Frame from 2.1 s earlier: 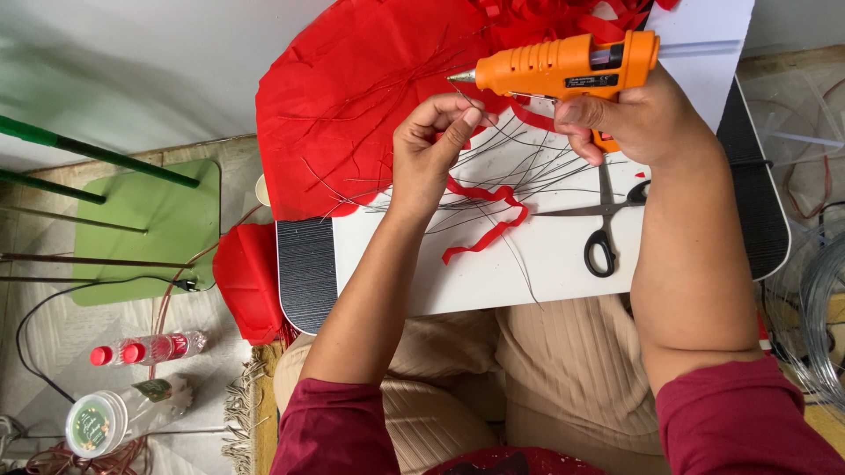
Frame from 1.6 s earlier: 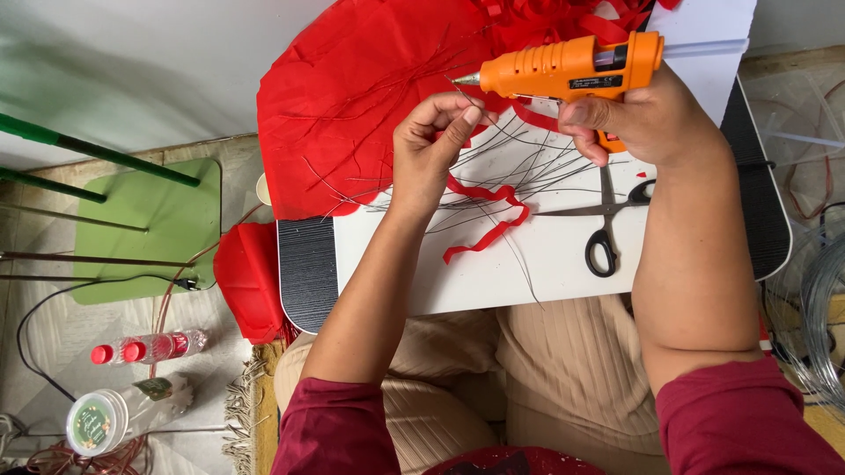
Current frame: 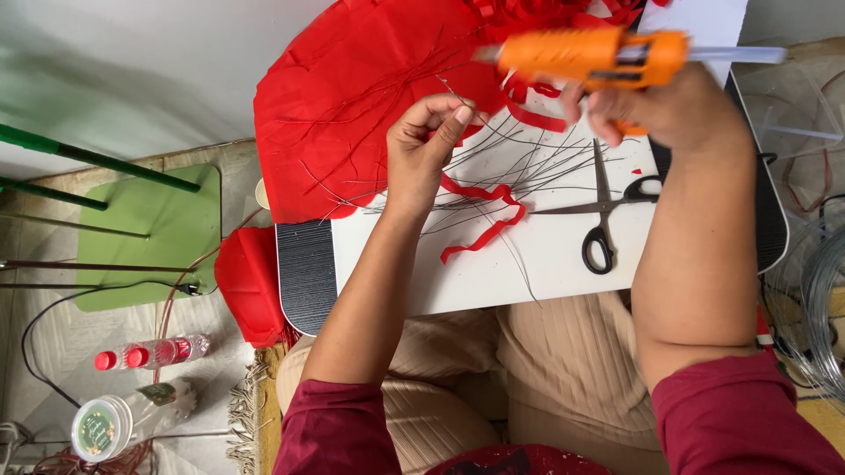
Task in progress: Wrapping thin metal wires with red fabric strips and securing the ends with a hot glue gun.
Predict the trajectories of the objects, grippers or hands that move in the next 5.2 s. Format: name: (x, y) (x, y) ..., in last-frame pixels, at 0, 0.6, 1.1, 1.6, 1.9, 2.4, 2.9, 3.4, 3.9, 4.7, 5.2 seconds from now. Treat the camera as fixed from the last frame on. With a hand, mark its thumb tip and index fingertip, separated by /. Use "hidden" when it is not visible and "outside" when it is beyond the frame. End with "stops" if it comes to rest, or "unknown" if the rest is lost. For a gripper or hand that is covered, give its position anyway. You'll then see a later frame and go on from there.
orange hot glue gun: (605, 59) (675, 54) (687, 77) stops
thin metal wire: (488, 127) (493, 125) (487, 115) (501, 91) (486, 107) (485, 110) (490, 103) (493, 103) (494, 105) (499, 105) (504, 119)
red fabric strip: (503, 194) (503, 194) (503, 194) (489, 195) (487, 196) stops
left hand: (466, 112)/(469, 107) (464, 106)/(467, 106) (476, 115)/(477, 113) (451, 115)/(450, 83) (421, 107)/(455, 89) (440, 108)/(425, 78) (446, 111)/(430, 76) (454, 116)/(433, 79) (431, 111)/(454, 112) (466, 127)/(455, 98) (473, 126)/(461, 80)
right hand: (593, 100)/(586, 95) (665, 90)/(711, 55) (501, 88)/(499, 88) (494, 89)/(501, 97) (477, 106)/(484, 114) (479, 108)/(483, 116) (487, 103)/(493, 110) (489, 102)/(495, 108) (491, 100)/(496, 106) (500, 93)/(505, 108) (484, 115)/(491, 122)

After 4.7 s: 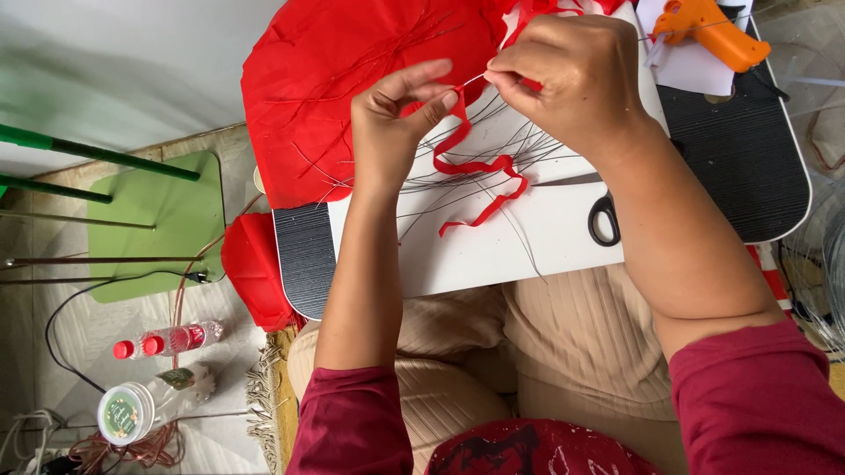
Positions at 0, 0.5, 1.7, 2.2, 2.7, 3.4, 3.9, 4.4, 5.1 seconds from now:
thin metal wire: (491, 70) (498, 86) (487, 84) (481, 91) (479, 92) (478, 95) (476, 97) (480, 85) (470, 71)
left hand: (457, 97)/(444, 66) (465, 96)/(448, 44) (468, 92)/(466, 96) (460, 97)/(461, 100) (458, 106)/(458, 105) (460, 105)/(459, 105) (455, 111)/(456, 109) (456, 111)/(454, 114) (453, 123)/(455, 118)
right hand: (492, 56)/(498, 72) (476, 83)/(483, 90) (486, 81)/(494, 90) (466, 93)/(471, 94) (467, 86)/(475, 92) (478, 79)/(472, 93) (467, 80)/(494, 113) (482, 70)/(491, 82) (470, 62)/(469, 58)

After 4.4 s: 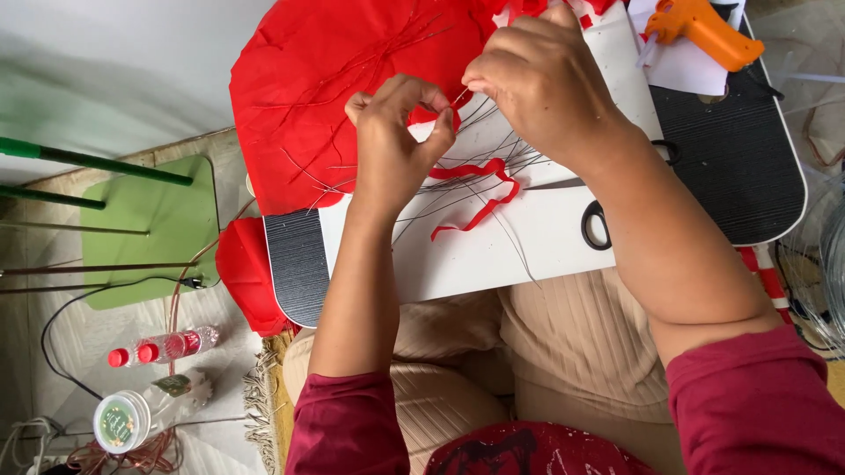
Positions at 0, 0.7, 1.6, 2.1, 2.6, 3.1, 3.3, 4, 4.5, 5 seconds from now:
thin metal wire: (469, 87) (458, 73) (440, 52) (440, 55) (447, 56) (471, 72) (463, 97) (471, 97) (469, 121) (472, 91)
red fabric strip: (475, 169) (479, 172) (516, 168) (522, 167) (521, 168) (519, 141) (510, 140) (509, 173) (495, 174) (481, 159)
black-handled scissors: (585, 182) (585, 182) (585, 182) (585, 182) (585, 182) (585, 182) (585, 182) (604, 176) (596, 181) (596, 181)
left hand: (444, 114)/(443, 118) (442, 126)/(444, 120) (442, 104)/(441, 107) (444, 123)/(439, 114) (428, 109)/(431, 108) (382, 96)/(390, 100) (397, 100)/(400, 112) (432, 100)/(434, 95) (447, 108)/(439, 106) (446, 107)/(436, 114)
right hand: (470, 71)/(480, 85) (457, 65)/(454, 62) (473, 95)/(449, 103) (475, 73)/(476, 106) (449, 104)/(455, 38) (509, 55)/(545, 58) (490, 121)/(513, 102) (462, 89)/(457, 94) (457, 119)/(452, 140) (464, 89)/(459, 95)

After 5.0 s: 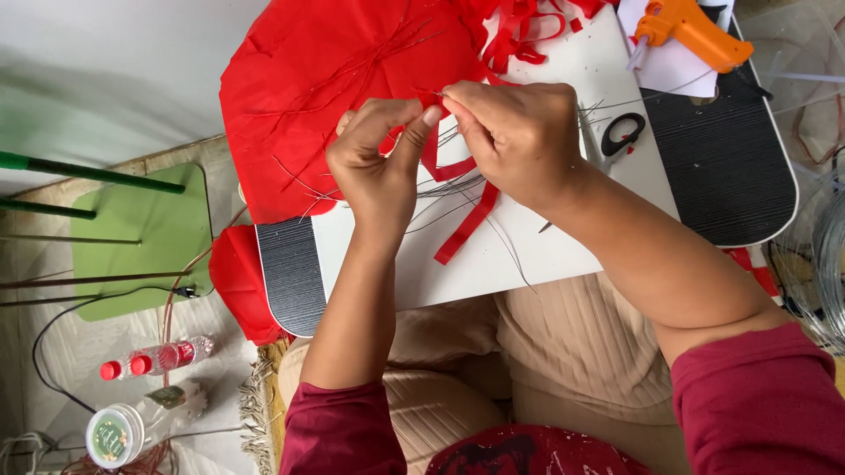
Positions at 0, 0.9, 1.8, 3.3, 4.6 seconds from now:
thin metal wire: (462, 96) (455, 94) (452, 81) (455, 65) (466, 109)
red fabric strip: (473, 164) (475, 171) (480, 168) (509, 178) (507, 157)
left hand: (437, 112)/(427, 119) (417, 104)/(383, 82) (434, 121)/(433, 120) (430, 116)/(436, 119) (449, 126)/(452, 121)
right hand: (454, 94)/(450, 101) (462, 83)/(444, 84) (439, 66)/(439, 87) (477, 103)/(439, 107) (440, 121)/(462, 116)

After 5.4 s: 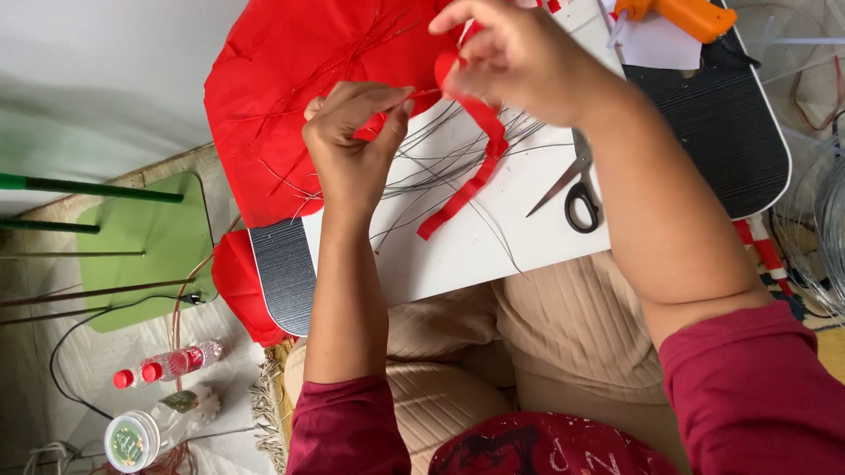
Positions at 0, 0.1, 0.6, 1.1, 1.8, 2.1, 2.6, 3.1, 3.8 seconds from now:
thin metal wire: (456, 87) (466, 91) (453, 80) (451, 85) (444, 85) (430, 96) (466, 100) (450, 107) (448, 82)
red fabric strip: (496, 135) (492, 146) (485, 171) (481, 177) (476, 185) (474, 189) (496, 161) (508, 164) (492, 154)
left hand: (415, 101)/(416, 98) (418, 101)/(423, 102) (422, 94)/(427, 98) (427, 94)/(431, 101) (426, 120)/(421, 103) (417, 125)/(419, 113) (426, 92)/(434, 101) (433, 114)/(437, 116) (415, 101)/(407, 89)
right hand: (447, 73)/(439, 42) (472, 39)/(453, 61) (460, 68)/(462, 86) (473, 85)/(473, 103) (499, 73)/(495, 97) (461, 47)/(476, 97) (457, 95)/(471, 122) (493, 84)/(489, 111) (434, 74)/(441, 92)

